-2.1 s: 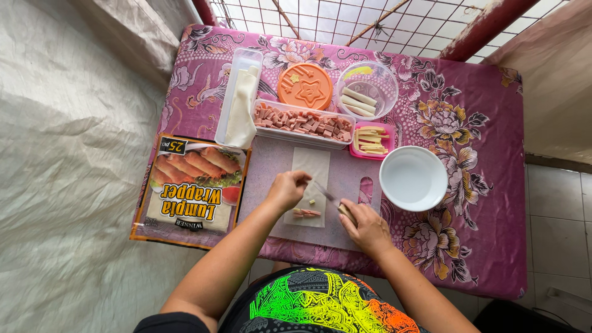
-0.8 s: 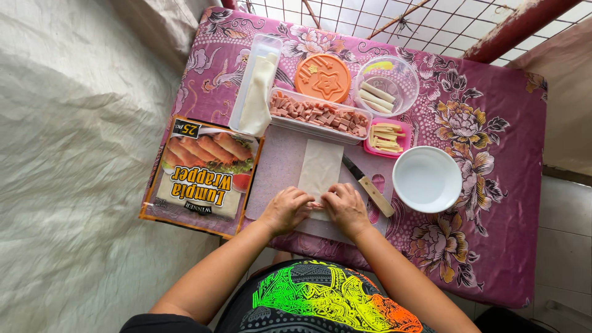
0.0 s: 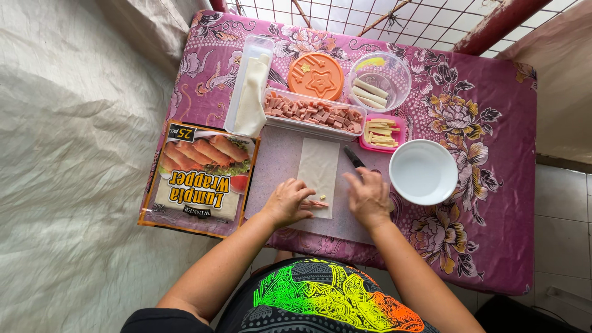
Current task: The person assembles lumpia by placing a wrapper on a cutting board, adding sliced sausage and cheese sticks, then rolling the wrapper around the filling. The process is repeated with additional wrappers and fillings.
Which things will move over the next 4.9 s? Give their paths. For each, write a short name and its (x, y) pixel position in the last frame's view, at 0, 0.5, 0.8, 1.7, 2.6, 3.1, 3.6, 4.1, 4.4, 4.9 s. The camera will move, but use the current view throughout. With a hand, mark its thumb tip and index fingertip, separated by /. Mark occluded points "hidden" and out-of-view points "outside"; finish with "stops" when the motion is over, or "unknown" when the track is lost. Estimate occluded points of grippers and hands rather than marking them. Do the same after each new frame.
lumpia wrapper with filling: (317, 178) (318, 177) (319, 177) (316, 175) (317, 175) (317, 172) (319, 169) (319, 167) stops
left hand: (309, 217)/(312, 195) (308, 207)/(312, 194) (308, 222)/(307, 207) (307, 201)/(309, 199) (308, 209)/(307, 201) (307, 198)/(307, 192) (308, 194)/(309, 193) (310, 188)/(312, 187) (311, 187)/(312, 185) (309, 183)/(312, 177)
right hand: (351, 192)/(347, 176) (326, 212)/(328, 206) (327, 217)/(327, 214) (323, 204)/(325, 201) (321, 208)/(323, 202) (325, 201)/(325, 197) (325, 201)/(326, 197) (328, 193)/(327, 190) (329, 191)/(326, 189) (328, 186)/(327, 181)

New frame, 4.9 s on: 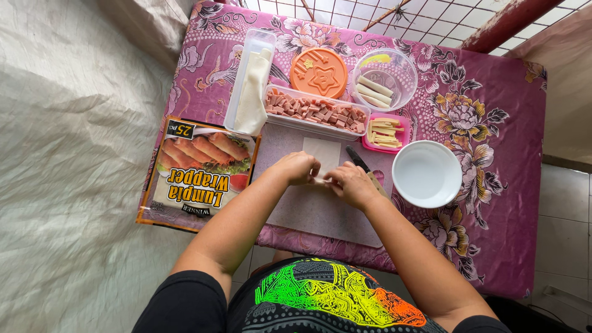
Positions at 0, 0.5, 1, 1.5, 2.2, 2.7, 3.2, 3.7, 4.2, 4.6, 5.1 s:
lumpia wrapper with filling: (321, 165) (320, 164) (320, 161) (320, 171) (322, 167) (323, 165) (357, 183) (355, 185) (352, 191) (352, 191) (348, 187)
left hand: (309, 183)/(312, 177) (311, 180)/(312, 178) (314, 174)/(313, 170) (315, 182)/(315, 177) (315, 174)/(314, 174) (312, 168)/(315, 166) (347, 190)/(348, 188) (341, 189)/(348, 186) (340, 189)/(348, 185) (338, 189)/(347, 186) (334, 186)/(339, 186)
right hand: (329, 186)/(328, 181) (327, 184)/(327, 179) (330, 176)/(326, 172) (328, 187)/(328, 181) (327, 177)/(328, 173) (328, 174)/(328, 167) (356, 194)/(359, 190) (414, 176)/(417, 170) (350, 182)/(346, 172) (349, 184)/(345, 169) (418, 185)/(420, 179)

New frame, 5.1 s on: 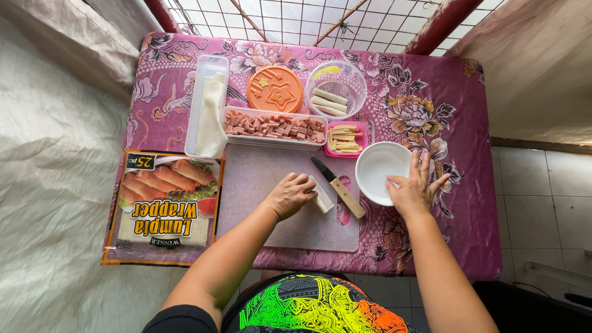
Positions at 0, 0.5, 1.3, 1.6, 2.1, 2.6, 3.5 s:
right hand: (386, 185)/(388, 179) (324, 203)/(321, 197) (335, 211)/(332, 208) (386, 184)/(386, 181) (334, 219)/(329, 208) (330, 215)/(327, 200) (317, 199)/(314, 184)

